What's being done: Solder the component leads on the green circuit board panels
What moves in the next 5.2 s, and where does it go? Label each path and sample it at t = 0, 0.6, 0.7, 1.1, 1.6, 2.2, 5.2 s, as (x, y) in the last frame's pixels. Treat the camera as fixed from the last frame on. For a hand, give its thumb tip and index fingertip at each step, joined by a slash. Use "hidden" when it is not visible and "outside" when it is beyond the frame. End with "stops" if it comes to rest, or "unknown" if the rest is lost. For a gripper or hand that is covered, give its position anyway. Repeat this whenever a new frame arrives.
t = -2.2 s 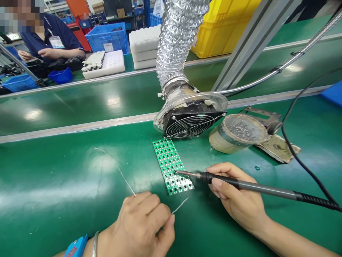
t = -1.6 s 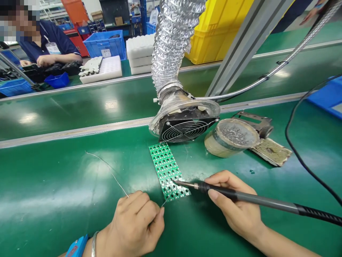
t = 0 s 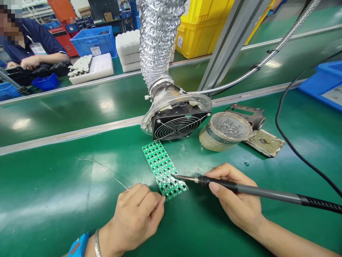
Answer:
black and grey soldering iron: (256, 191) (257, 194) (258, 193) (266, 187) (261, 189) (264, 189) hidden
thin silver solder wire: (119, 182) (122, 178) (121, 179) (125, 180) (121, 179) (123, 177) (116, 201)
left hand: (158, 196)/(157, 205) (161, 192)/(159, 201) (161, 192)/(159, 200) (168, 198)/(172, 200) (164, 195)/(168, 195) (165, 193)/(169, 192) (153, 222)/(154, 220)
right hand: (209, 181)/(208, 180) (206, 183)/(205, 183) (209, 182)/(208, 182) (216, 177)/(215, 174) (212, 179)/(211, 178) (212, 177)/(212, 177) unknown

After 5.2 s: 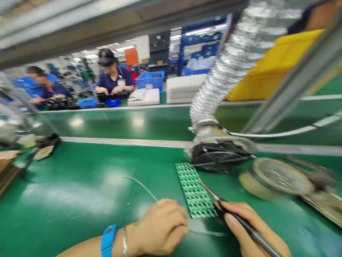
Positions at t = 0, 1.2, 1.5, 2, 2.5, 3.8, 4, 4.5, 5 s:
black and grey soldering iron: hidden (305, 228) (305, 232) (293, 253) (288, 251) (294, 244) (291, 243) (298, 243) (297, 241)
thin silver solder wire: (156, 200) (144, 191) (144, 191) (144, 191) (143, 191) (147, 192) (148, 192) (151, 192) (154, 189)
left hand: (187, 233)/(188, 233) (162, 210)/(164, 224) (162, 210)/(164, 222) (162, 210)/(164, 222) (162, 209)/(164, 221) (167, 211)/(170, 223) (168, 212)/(171, 222) (172, 210)/(174, 220) (176, 207)/(178, 217)

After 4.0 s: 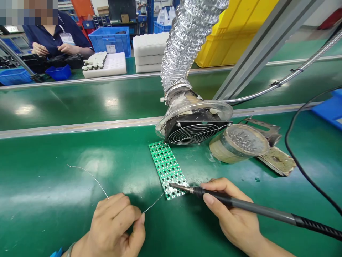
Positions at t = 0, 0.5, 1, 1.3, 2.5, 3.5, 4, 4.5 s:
black and grey soldering iron: (252, 206) (258, 206) (257, 204) (265, 202) (275, 202) (268, 195) (272, 198) (272, 208)
thin silver solder wire: (108, 198) (111, 196) (116, 191) (117, 192) (122, 192) (129, 182) (128, 184) (124, 198)
left hand: (136, 213)/(139, 226) (141, 209)/(143, 222) (145, 203)/(147, 216) (147, 204)/(148, 215) (154, 204)/(157, 210) (166, 197)/(164, 208) (162, 198)/(161, 209) (154, 215)/(157, 232)
right hand: (204, 194)/(202, 192) (210, 191)/(209, 188) (209, 189)/(207, 188) (217, 187)/(213, 184) (223, 185)/(219, 184) (221, 181)/(218, 182) (225, 183)/(221, 180) (220, 194)/(217, 187)

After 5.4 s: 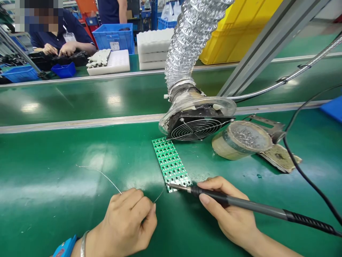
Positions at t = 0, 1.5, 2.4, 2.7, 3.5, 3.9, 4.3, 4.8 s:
black and grey soldering iron: (247, 205) (261, 199) (270, 189) (271, 195) (266, 196) (276, 194) (271, 193) (274, 194)
thin silver solder wire: (120, 191) (130, 184) (138, 185) (136, 183) (137, 180) (140, 177) (141, 175) (141, 174)
left hand: (149, 202)/(150, 213) (160, 200)/(162, 206) (173, 211)/(176, 218) (169, 201)/(172, 202) (169, 196)/(172, 197) (172, 195)/(174, 197) (175, 193)/(176, 194) (175, 191)/(176, 193)
right hand: (200, 194)/(200, 191) (213, 186)/(212, 186) (226, 180)/(223, 180) (222, 182)/(220, 181) (216, 184)/(216, 185) (226, 179)/(223, 180) (222, 179)/(221, 182) (225, 179)/(222, 180)

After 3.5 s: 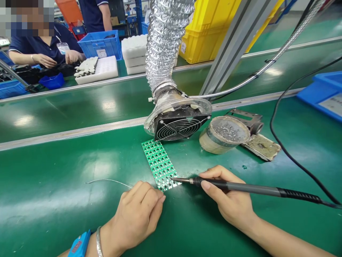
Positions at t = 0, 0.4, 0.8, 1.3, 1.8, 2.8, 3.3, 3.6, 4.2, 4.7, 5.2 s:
black and grey soldering iron: (245, 187) (254, 184) (249, 184) (252, 185) (256, 185) (227, 194) (235, 188) (233, 189) (239, 189) stops
thin silver solder wire: (127, 186) (129, 183) (130, 181) (131, 179) (123, 197) (111, 201) (115, 196) (118, 193) (118, 196) (123, 188) (125, 185)
left hand: (158, 198)/(161, 198) (161, 196)/(163, 198) (165, 194)/(166, 195) (164, 192)/(165, 194) (155, 208)/(153, 215) (146, 211)/(149, 213) (151, 207)/(154, 208) (152, 204)/(155, 205) (153, 205)/(156, 208) (159, 200)/(160, 202) (160, 197)/(161, 198)
right hand: (202, 181)/(202, 182) (210, 175)/(209, 177) (206, 176)/(206, 178) (209, 175)/(208, 177) (213, 177)/(209, 174) (190, 189)/(190, 188) (199, 185)/(198, 185) (195, 185)/(195, 185) (198, 182)/(197, 183) (201, 181)/(199, 182) (202, 181)/(201, 182)

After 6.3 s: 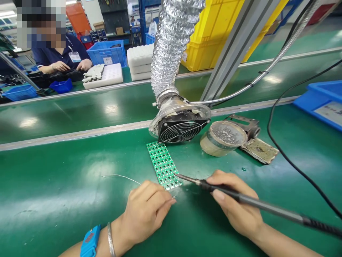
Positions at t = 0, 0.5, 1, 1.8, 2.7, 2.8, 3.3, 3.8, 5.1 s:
black and grey soldering iron: (256, 203) (232, 223) (258, 192) (260, 193) (234, 207) (234, 208) (244, 207) (239, 205) (245, 202)
thin silver solder wire: (138, 183) (166, 207) (157, 201) (152, 201) (142, 212) (142, 212) (146, 210) (114, 200) (123, 195)
left hand: (171, 199)/(171, 201) (159, 206)/(164, 209) (153, 201)/(154, 209) (154, 196)/(155, 203) (136, 211)/(138, 222) (137, 212)/(138, 222) (141, 211)/(143, 220) (145, 207)/(145, 218) (154, 201)/(154, 212)
right hand: (214, 191)/(208, 184) (201, 200)/(195, 205) (215, 183)/(211, 180) (218, 182)/(214, 180) (194, 199)/(195, 197) (193, 201)/(193, 198) (201, 195)/(201, 194) (198, 195)/(198, 195) (205, 191)/(204, 192)

